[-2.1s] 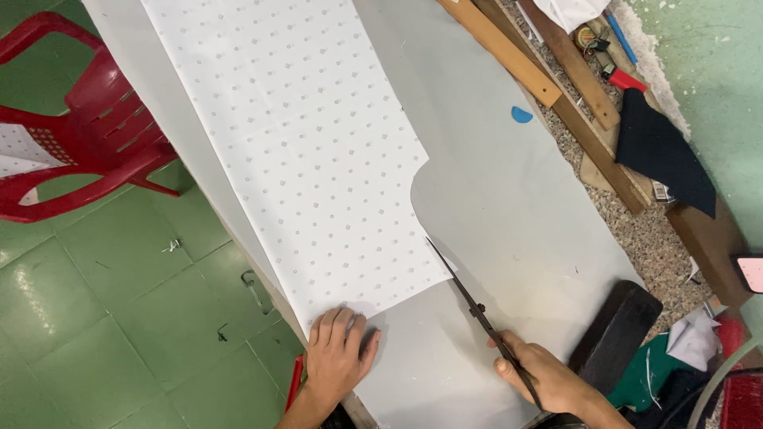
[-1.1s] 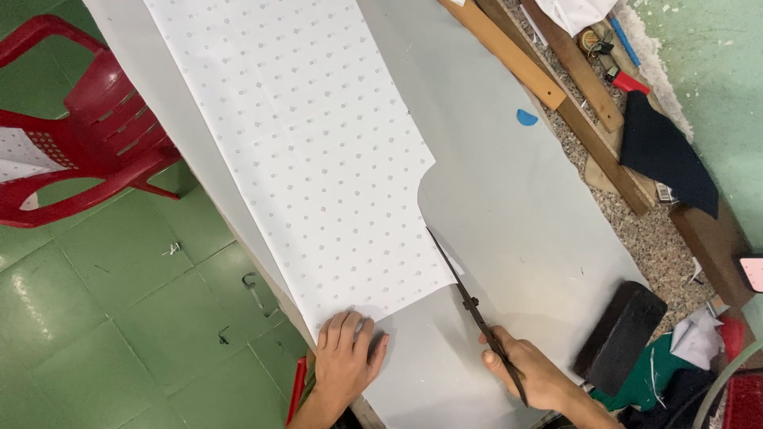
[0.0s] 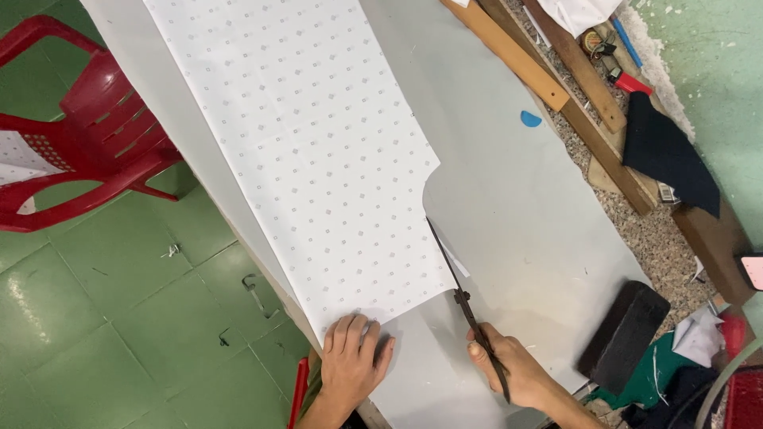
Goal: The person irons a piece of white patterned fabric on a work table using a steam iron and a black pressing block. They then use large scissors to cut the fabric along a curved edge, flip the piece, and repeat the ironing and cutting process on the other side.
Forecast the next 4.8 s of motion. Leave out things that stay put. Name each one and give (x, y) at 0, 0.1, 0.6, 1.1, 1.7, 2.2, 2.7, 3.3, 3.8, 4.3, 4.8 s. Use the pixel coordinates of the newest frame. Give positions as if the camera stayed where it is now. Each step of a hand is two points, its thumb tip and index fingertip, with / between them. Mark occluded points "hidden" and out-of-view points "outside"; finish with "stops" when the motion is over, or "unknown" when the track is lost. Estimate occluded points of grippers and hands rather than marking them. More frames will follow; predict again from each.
large black scissors: (465, 303) (465, 303) (457, 294) (446, 296) (492, 268) (489, 232) (477, 229) (475, 222) (461, 206) (457, 198) (448, 190)
left hand: (393, 338)/(376, 325) (393, 338)/(377, 324) (393, 338)/(376, 324) (393, 339)/(377, 325) (324, 237)/(309, 219) (321, 248)/(309, 223) (321, 242)/(310, 222) stops
right hand: (470, 343)/(467, 349) (473, 344)/(466, 348) (460, 332)/(458, 338) (444, 334)/(443, 348) (503, 309)/(486, 310) (509, 264)/(493, 274) (491, 262)/(484, 266) (492, 255)/(480, 259) (474, 236)/(467, 248) (467, 227)/(460, 239) (454, 218)/(453, 233)

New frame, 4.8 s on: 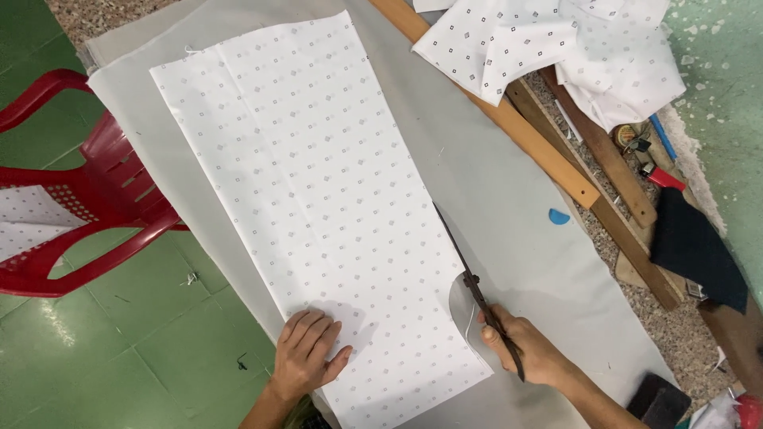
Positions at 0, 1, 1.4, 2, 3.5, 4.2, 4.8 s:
large black scissors: (475, 286) (465, 271) (460, 259) (457, 253) (430, 210) (421, 198) (555, 345)
left hand: (349, 346)/(338, 326) (348, 348)/(338, 328) (348, 349)/(338, 329) (346, 348)/(337, 329) (345, 347)/(335, 329) (342, 348)/(334, 330) (338, 352)/(330, 341)
right hand: (481, 325)/(478, 327) (472, 309)/(467, 313) (466, 296)/(463, 302) (465, 290)/(460, 298) (429, 240)/(441, 262) (416, 225)/(429, 249) (520, 365)/(524, 357)

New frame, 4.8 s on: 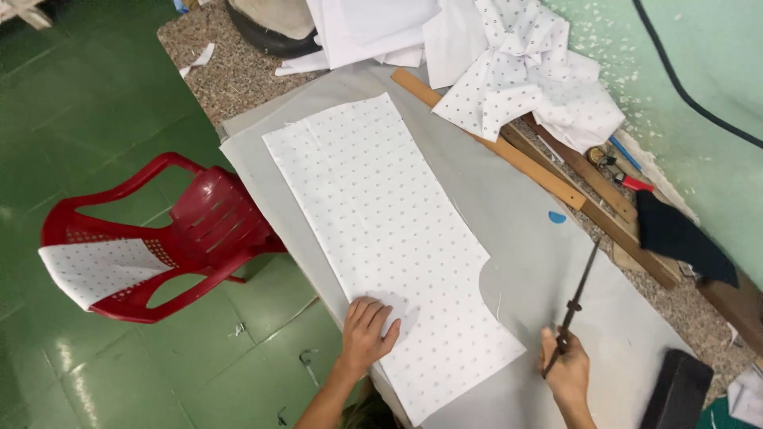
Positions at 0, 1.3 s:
large black scissors: (572, 309) (603, 322)
left hand: (398, 317)/(391, 311) (400, 254)/(415, 221)
right hand: (547, 329)/(551, 329) outside

